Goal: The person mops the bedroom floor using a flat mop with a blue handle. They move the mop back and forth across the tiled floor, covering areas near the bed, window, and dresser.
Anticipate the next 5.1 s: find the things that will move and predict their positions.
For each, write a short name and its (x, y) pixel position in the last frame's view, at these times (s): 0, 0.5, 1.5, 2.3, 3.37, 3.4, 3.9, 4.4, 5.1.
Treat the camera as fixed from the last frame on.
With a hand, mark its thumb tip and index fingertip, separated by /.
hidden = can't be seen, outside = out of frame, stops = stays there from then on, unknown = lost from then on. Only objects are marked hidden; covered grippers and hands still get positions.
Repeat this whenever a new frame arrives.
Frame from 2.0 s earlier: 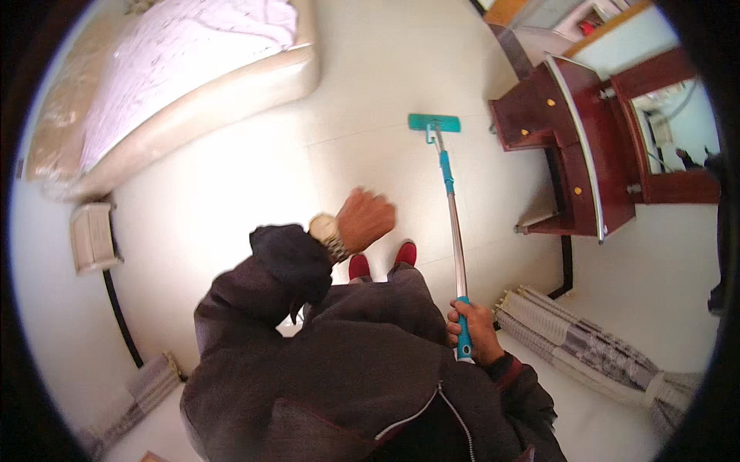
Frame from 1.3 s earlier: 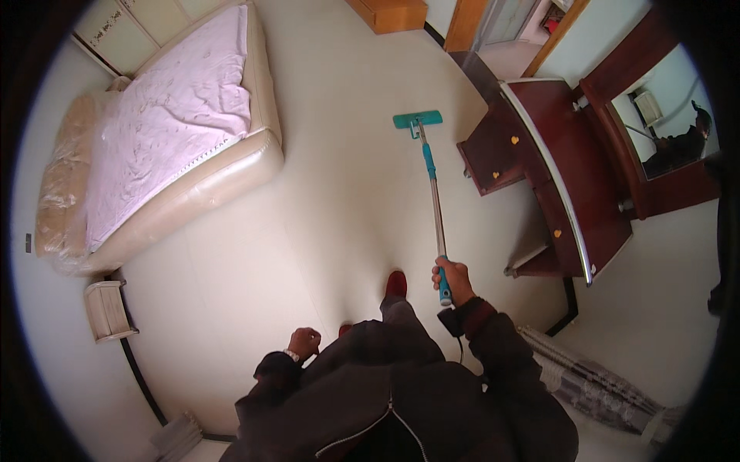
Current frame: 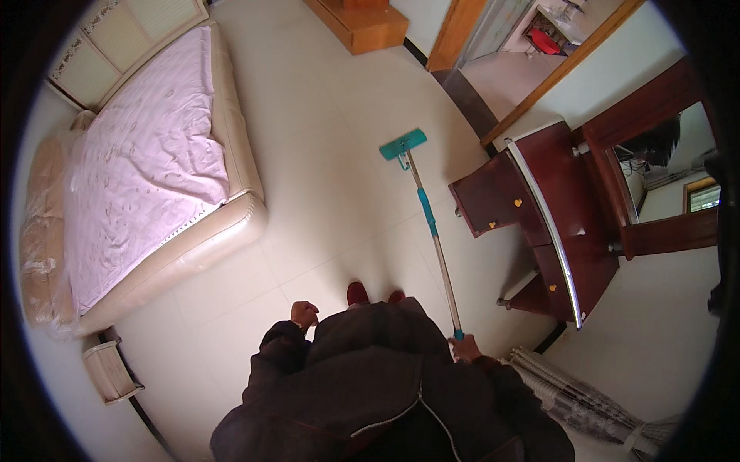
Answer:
flat mop with teal head and blue-gripped metal handle: (435, 237) (421, 163) (403, 135) (328, 107) (290, 168) (292, 176) (346, 292) (371, 296) (302, 307)
left hand: (313, 315)/(317, 312) (304, 295)/(309, 293) (328, 247)/(326, 249) (312, 256)/(315, 257) (337, 259)/(329, 259) (340, 271)/(331, 269) (423, 413)/(420, 412) (518, 399)/(510, 406) (433, 329)/(434, 334)
right hand: (446, 341)/(454, 348) (434, 250)/(442, 255) (452, 220)/(460, 225) (403, 162)/(406, 160) (334, 210)/(343, 216) (335, 210)/(344, 216) (359, 267)/(372, 266) (379, 301)/(398, 299) (314, 300)/(326, 297)

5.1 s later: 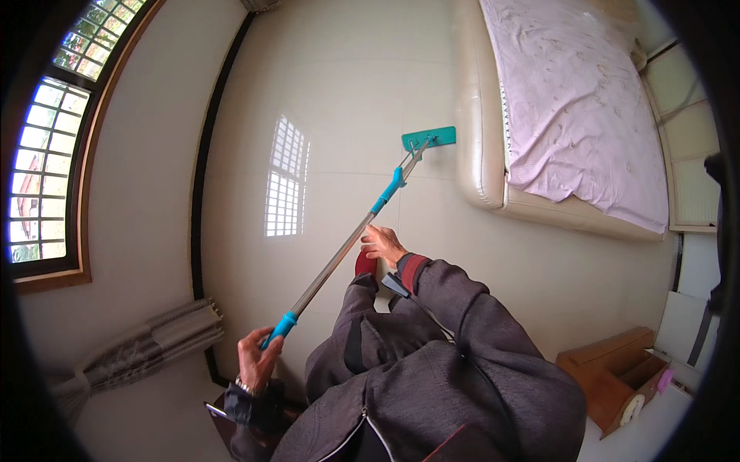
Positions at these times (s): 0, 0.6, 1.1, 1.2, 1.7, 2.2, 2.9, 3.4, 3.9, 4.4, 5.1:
flat mop with teal head and blue-gripped metal handle: (369, 218) (413, 187) (382, 229) (387, 220) (386, 127) (393, 76) (430, 5) outside outside outside outside
left hand: (280, 340)/(275, 333) (363, 292)/(365, 291) (320, 358)/(322, 354) (328, 347)/(330, 342) (336, 224)/(334, 228) (345, 160)/(342, 164) (400, 44)/(398, 48) (409, 16)/(407, 21) outside/(390, 2) outside (377, 1)/(371, 8)
right hand: (369, 226)/(366, 235) (443, 296)/(439, 300) (456, 304)/(452, 307) (456, 300)/(453, 302) (458, 262)/(456, 266) (451, 215)/(448, 221) (494, 145)/(491, 149) (480, 94)/(477, 99) (470, 63)/(467, 67) (452, 26)/(450, 32) (448, 23)/(447, 27)

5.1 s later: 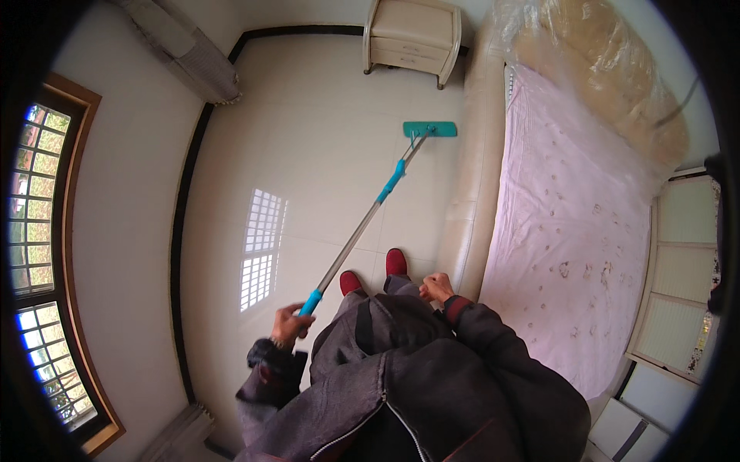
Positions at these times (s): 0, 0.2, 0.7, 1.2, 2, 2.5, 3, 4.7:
flat mop with teal head and blue-gripped metal handle: (376, 207) (386, 174) (358, 184) (390, 128) (374, 122) (315, 219) (312, 172) (277, 56)
left hand: (313, 319)/(309, 308) (331, 269)/(330, 262) (310, 302)/(306, 290) (358, 213)/(352, 207) (340, 213)/(334, 210) (273, 351)/(263, 355) (294, 294)/(287, 302) (261, 127)/(254, 137)
right hand: (426, 278)/(423, 284) (434, 282)/(430, 287) (441, 289)/(436, 294) (462, 296)/(458, 301) (453, 273)/(449, 278) (411, 219)/(410, 225) (397, 193)/(396, 199) (322, 93)/(324, 99)

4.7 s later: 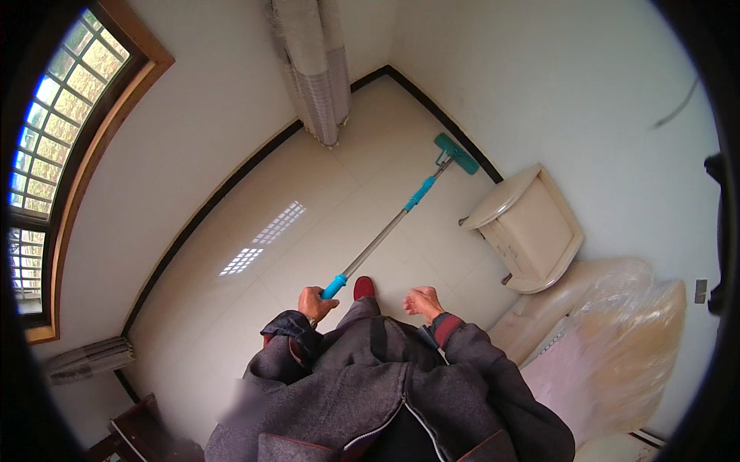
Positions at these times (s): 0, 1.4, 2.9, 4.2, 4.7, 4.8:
flat mop with teal head and blue-gripped metal handle: (402, 214) (386, 201) (341, 187) (235, 306) (251, 281) (265, 270)
left hand: (334, 304)/(322, 301) (335, 336)/(317, 328) (360, 313)/(352, 307) (323, 361)/(314, 356) (318, 347)/(316, 336) (315, 355)/(314, 345)
right hand: (411, 293)/(408, 297) (360, 243)/(360, 249) (339, 259)/(344, 263) (282, 327)/(287, 329) (318, 276)/(327, 278) (351, 263)/(358, 266)

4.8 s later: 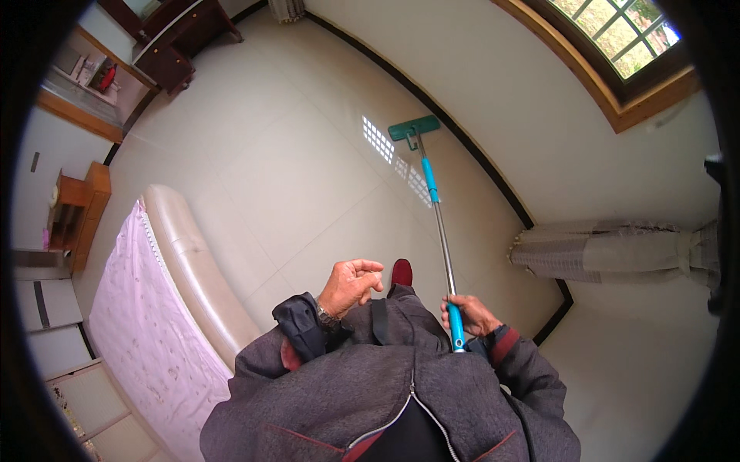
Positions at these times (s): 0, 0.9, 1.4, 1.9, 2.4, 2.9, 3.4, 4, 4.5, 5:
flat mop with teal head and blue-gripped metal handle: (437, 209) (459, 240) (438, 156) (412, 116) (379, 78) (356, 56) (342, 32) (309, 15) (295, 13) (288, 1)
left hand: (377, 278)/(380, 272) (324, 315)/(317, 318) (348, 280)/(351, 283) (356, 281)/(353, 284) (331, 224)/(326, 229) (315, 196)/(310, 200) (311, 138)/(307, 142) (274, 108)/(272, 114) (256, 98)/(255, 103) (258, 71)/(259, 77)
right hand: (449, 297)/(444, 303) (483, 348)/(490, 356) (487, 247)/(493, 250) (464, 193)/(470, 197) (433, 138)/(440, 141) (401, 104)/(408, 107) (386, 66)/(392, 69) (342, 38)/(349, 41) (321, 35)/(327, 37) (311, 17)/(317, 19)

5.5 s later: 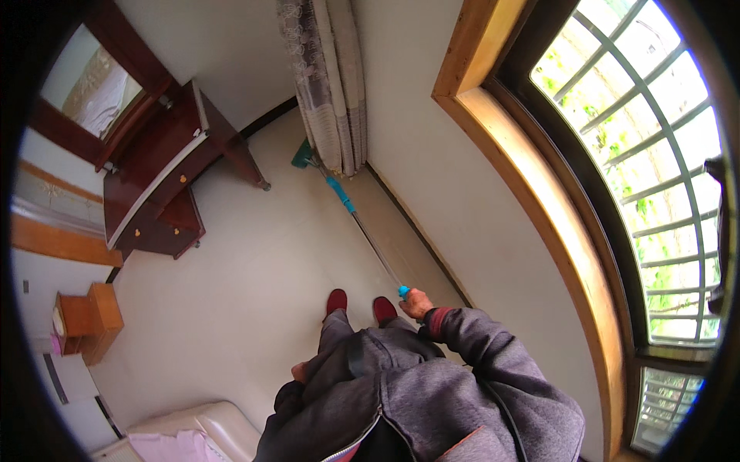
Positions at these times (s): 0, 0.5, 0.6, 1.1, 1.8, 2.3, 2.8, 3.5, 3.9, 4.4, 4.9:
flat mop with teal head and blue-gripped metal handle: (355, 216) (358, 257) (365, 273) (392, 315) (407, 333) (375, 300) (314, 236) (387, 344) (400, 400) (394, 417) (385, 429)
left hand: (313, 365)/(312, 364) (276, 331)/(277, 335) (273, 327)/(275, 331) (294, 330)/(295, 333) (314, 345)/(313, 347) (308, 333)/(310, 332) (282, 330)/(284, 333) (303, 339)/(302, 338) (347, 349)/(343, 351) (369, 355)/(363, 354) (357, 364)/(356, 359)
right hand: (401, 303)/(408, 302) (399, 362)/(409, 362) (406, 379)/(415, 378) (436, 413)/(443, 411) (457, 418)/(463, 420) (425, 394)/(430, 395) (342, 333)/(350, 339) (386, 430)/(387, 438) outside outside outside

